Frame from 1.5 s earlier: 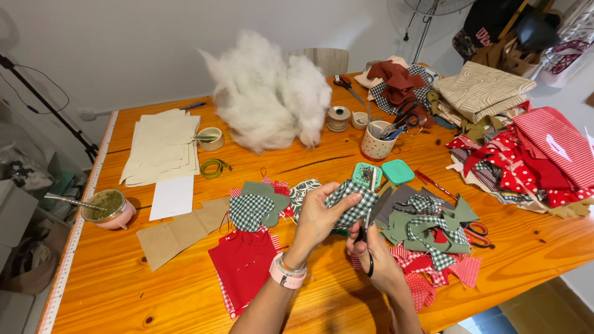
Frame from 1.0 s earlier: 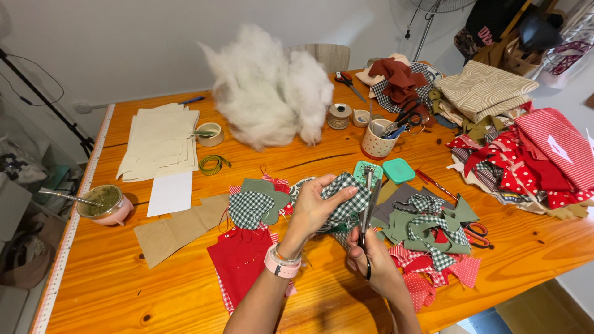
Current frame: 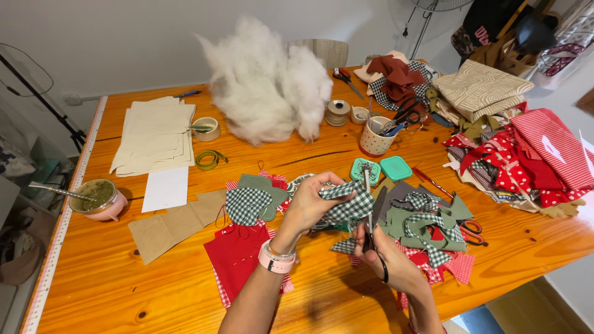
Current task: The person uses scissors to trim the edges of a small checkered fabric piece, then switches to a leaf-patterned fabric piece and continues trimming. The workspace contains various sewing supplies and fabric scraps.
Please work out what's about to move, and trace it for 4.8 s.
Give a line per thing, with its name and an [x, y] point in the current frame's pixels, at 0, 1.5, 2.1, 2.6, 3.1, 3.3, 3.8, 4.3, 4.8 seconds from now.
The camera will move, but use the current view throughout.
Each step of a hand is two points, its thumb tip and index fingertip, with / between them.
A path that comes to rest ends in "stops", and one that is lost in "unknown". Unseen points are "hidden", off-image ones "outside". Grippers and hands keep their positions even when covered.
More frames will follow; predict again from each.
green checkered fabric piece: [345, 204] [341, 206] [341, 203] [339, 193] [343, 201] [342, 201] [339, 203] stops
left hand: [355, 196]/[346, 192] [351, 197]/[343, 198] [347, 192]/[341, 194] [338, 171]/[321, 196] [349, 181]/[332, 199] [349, 181]/[332, 198] [349, 184]/[345, 192] [344, 179]/[321, 200] [353, 200]/[324, 201]
right hand: [370, 252]/[357, 243] [373, 253]/[366, 240] [374, 252]/[371, 241] [369, 252]/[371, 246] [371, 257]/[367, 247] [371, 256]/[366, 247] [372, 266]/[368, 254] [369, 261]/[365, 248] [366, 260]/[366, 252]

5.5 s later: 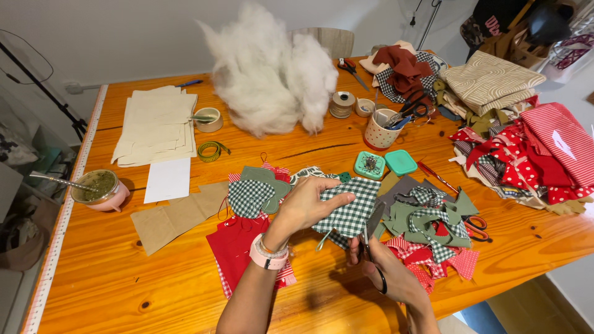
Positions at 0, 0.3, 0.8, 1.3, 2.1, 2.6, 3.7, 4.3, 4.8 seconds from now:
black-handled fabric scissors: [367, 241] [361, 245] [356, 244] [356, 252] [357, 244] [359, 248] [358, 243] stops
green checkered fabric piece: [346, 209] [346, 211] [340, 211] [343, 220] [343, 218] [345, 218] [342, 218] [343, 220] [347, 220]
left hand: [355, 195]/[328, 204] [355, 197]/[325, 204] [349, 197]/[317, 202] [354, 212]/[334, 218] [354, 202]/[338, 209] [356, 201]/[349, 203] [354, 198]/[342, 205] [354, 204]/[346, 208] [358, 204]/[354, 207]
right hand: [366, 258]/[350, 253] [357, 260]/[349, 256] [346, 261]/[343, 258] [352, 270]/[342, 263] [346, 259]/[346, 259] [357, 262]/[343, 254] [346, 256]/[347, 257] stops

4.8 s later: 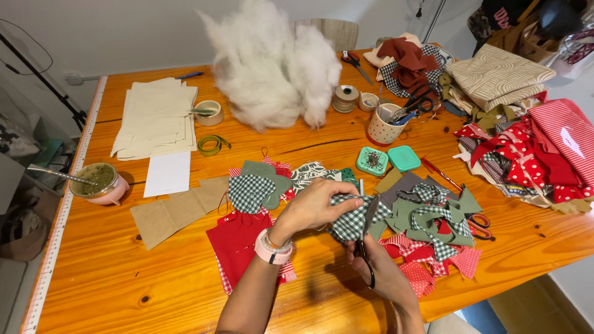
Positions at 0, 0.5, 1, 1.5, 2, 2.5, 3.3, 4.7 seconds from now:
black-handled fabric scissors: [362, 239] [365, 240] [371, 243] [390, 249] [388, 251] [393, 262] [383, 263] [400, 261]
green checkered fabric piece: [350, 218] [351, 220] [358, 227] [372, 243] [369, 248] [341, 232] [358, 243] [326, 199]
left hand: [361, 201]/[357, 205] [363, 205]/[357, 209] [372, 214]/[365, 216] [389, 223]/[377, 229] [386, 229]/[376, 235] [358, 210]/[349, 216] [386, 230]/[380, 230] [344, 180]/[342, 184]
right hand: [351, 254]/[348, 253] [352, 254]/[350, 252] [358, 255]/[358, 255] [373, 266]/[370, 252] [374, 271]/[373, 269] [391, 284]/[377, 275] [380, 285]/[368, 278] [375, 276]/[383, 270]

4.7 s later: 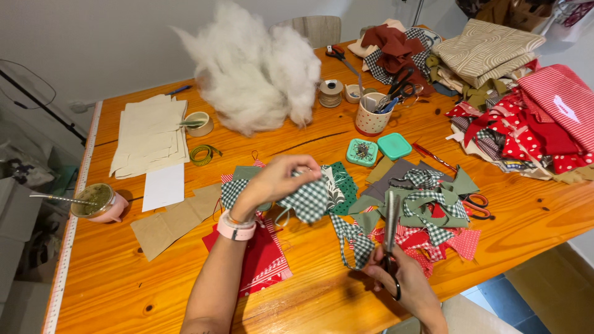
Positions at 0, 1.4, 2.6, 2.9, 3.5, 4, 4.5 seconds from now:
black-handled fabric scissors: [389, 250] [412, 198] [397, 192] [388, 169] [348, 219] [343, 206] [345, 207]
green checkered fabric piece: [305, 196] [242, 191] stops
leaf-patterned fabric piece: [327, 190] [317, 190] [337, 171] [339, 169] [331, 158] [327, 156] [332, 162]
checkered fabric offcut strip: [354, 241] [368, 224] [364, 229] stops
left hand: [320, 175]/[320, 179] [311, 174]/[309, 173] [318, 163]/[311, 163] [330, 167]/[329, 158] [323, 156]/[322, 165] [316, 154]/[317, 152] [322, 158]/[319, 146]
right hand: [365, 268]/[373, 261] [379, 211]/[394, 208] [372, 200]/[387, 206] [357, 179]/[376, 178] [349, 225]/[328, 219] [333, 213]/[330, 212] [332, 216]/[331, 215]

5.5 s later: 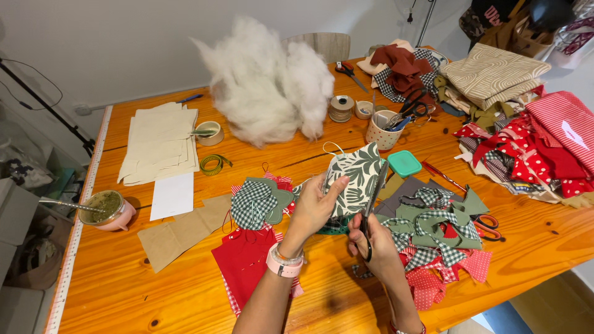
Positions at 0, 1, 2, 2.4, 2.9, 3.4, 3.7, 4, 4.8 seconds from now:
black-handled fabric scissors: [367, 215] [375, 218] [382, 223] [383, 223] [394, 224] [387, 226] [396, 225] [395, 220] [404, 232]
leaf-patterned fabric piece: [355, 181] [353, 193] [351, 199] [345, 199] [344, 206] [346, 199] [352, 201] stops
left hand: [347, 178]/[348, 189] [346, 184]/[343, 193] [345, 188]/[326, 204] [342, 189]/[330, 204] [341, 196]/[329, 207] [352, 177]/[352, 174] [326, 176]/[329, 173] [330, 210]/[326, 182] [359, 199]/[335, 173]
right hand: [351, 226]/[354, 230] [357, 232]/[361, 233] [378, 243]/[367, 233] [375, 248]/[378, 240] [388, 258]/[390, 234] [376, 258]/[391, 245] [387, 253]/[398, 246] [385, 244]/[396, 242] [411, 265]/[403, 248]

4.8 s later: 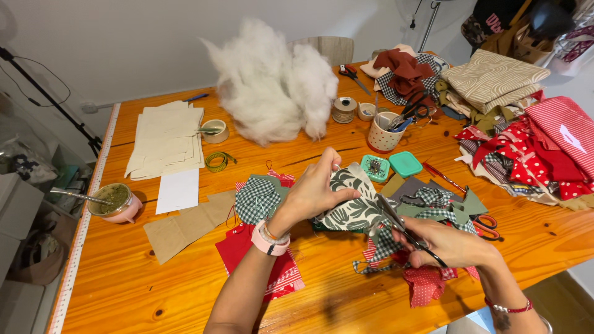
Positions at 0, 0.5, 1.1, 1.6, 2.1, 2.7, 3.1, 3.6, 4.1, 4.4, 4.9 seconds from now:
black-handled fabric scissors: [403, 228] [405, 224] [406, 220] [404, 219] [402, 217] [398, 216] [398, 215] [398, 214] [408, 216] [454, 185] [408, 172]
leaf-patterned fabric piece: [352, 201] [353, 204] [353, 203] [352, 202] [352, 202] [354, 202] [354, 200] [355, 197] [345, 199] [343, 208] [339, 206]
left hand: [360, 195]/[336, 169] [364, 197]/[341, 169] [358, 197]/[340, 168] [358, 196]/[346, 166] [356, 196]/[347, 165] [355, 195]/[351, 165] [351, 194]/[351, 161] [351, 190]/[352, 161] [353, 187]/[349, 178] [353, 189]/[352, 192] [344, 190]/[347, 184]
right hand: [409, 259]/[402, 244] [407, 253]/[399, 232] [414, 253]/[419, 237] [415, 255]/[419, 237] [408, 249]/[410, 231] [405, 249]/[400, 229] [402, 250]/[397, 229] [400, 248]/[396, 228] [416, 251]/[408, 229] [427, 208]/[442, 205] [380, 195]/[392, 187]

